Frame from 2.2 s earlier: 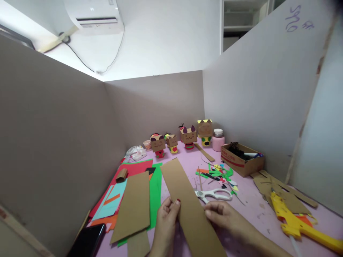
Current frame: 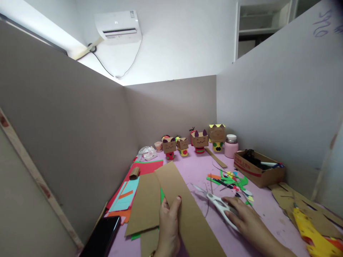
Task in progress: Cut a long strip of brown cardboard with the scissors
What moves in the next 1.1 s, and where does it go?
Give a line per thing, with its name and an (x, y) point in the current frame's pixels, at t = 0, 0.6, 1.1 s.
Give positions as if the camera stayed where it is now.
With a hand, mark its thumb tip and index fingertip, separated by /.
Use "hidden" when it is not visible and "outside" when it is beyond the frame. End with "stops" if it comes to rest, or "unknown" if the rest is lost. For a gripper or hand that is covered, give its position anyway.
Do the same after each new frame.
long brown cardboard strip: (185, 208) (188, 214) (197, 214)
white-handled scissors: (217, 203) (217, 211) (218, 210)
left hand: (181, 196)/(176, 190) (180, 197)/(176, 196) (195, 202)/(193, 197)
right hand: (225, 210)/(220, 200) (216, 228)/(211, 211) (220, 237)/(209, 213)

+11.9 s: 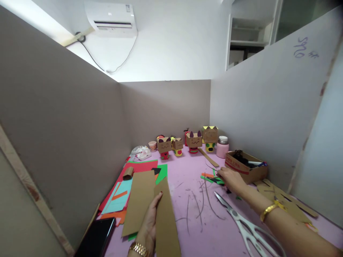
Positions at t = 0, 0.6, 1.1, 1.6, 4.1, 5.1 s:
long brown cardboard strip: (166, 220) (158, 221) (159, 221) (161, 214) (180, 235) (176, 228)
bunch of thin cardboard trimmings: (198, 203) (195, 200) (180, 201) (209, 160) hidden hidden
left hand: (165, 194)/(167, 195) (157, 191)/(161, 194) (158, 193)/(161, 193) (160, 193)/(162, 193) (167, 195)/(168, 191) (169, 197)/(168, 193)
right hand: (218, 179)/(219, 177) (188, 194)/(194, 189) (185, 210)/(185, 206) (212, 167)/(214, 166) unknown

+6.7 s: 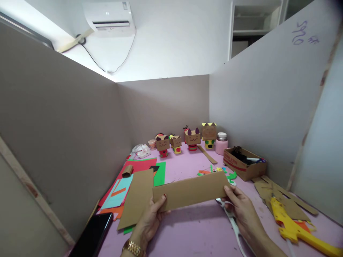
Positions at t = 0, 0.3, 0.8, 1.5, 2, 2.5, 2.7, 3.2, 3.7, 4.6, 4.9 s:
long brown cardboard strip: (191, 191) (182, 190) (176, 204) (176, 204) (182, 212) (194, 220) (195, 226) (196, 228) (193, 223) (188, 220) (188, 218)
left hand: (167, 197)/(164, 190) (159, 191)/(156, 187) (175, 200)/(182, 197) (176, 200)/(184, 197) (179, 200)/(185, 201) (181, 207)/(185, 209) (182, 209)/(185, 211) (182, 210)/(185, 214) (181, 207)/(186, 211) (180, 202)/(178, 213) (176, 201)/(179, 213)
right hand: (223, 187)/(223, 186) (210, 200)/(211, 202) (196, 226)/(192, 233) (194, 234)/(191, 242) (194, 227)/(199, 235) (199, 213)/(204, 225) (198, 215)/(203, 227) (198, 217)/(203, 230) (197, 216)/(201, 228) stops

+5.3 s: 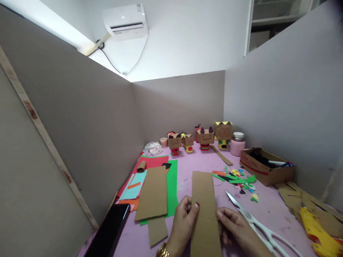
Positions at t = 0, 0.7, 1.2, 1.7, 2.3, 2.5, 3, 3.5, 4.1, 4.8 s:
long brown cardboard strip: (205, 211) (203, 203) (205, 200) (206, 197) (202, 197) (194, 196) (198, 198) stops
left hand: (200, 203)/(197, 209) (201, 206)/(200, 202) (202, 209)/(201, 200) (203, 213)/(197, 194) (199, 207)/(195, 191) (191, 199)/(185, 188) (195, 200)/(190, 191) stops
right hand: (214, 212)/(216, 225) (213, 216)/(215, 226) (213, 216)/(212, 222) (212, 218)/(212, 225) (214, 213)/(212, 213) (225, 203)/(216, 199) (234, 194)/(218, 193) (230, 233)/(218, 197) (231, 231)/(218, 198) (230, 229)/(218, 198)

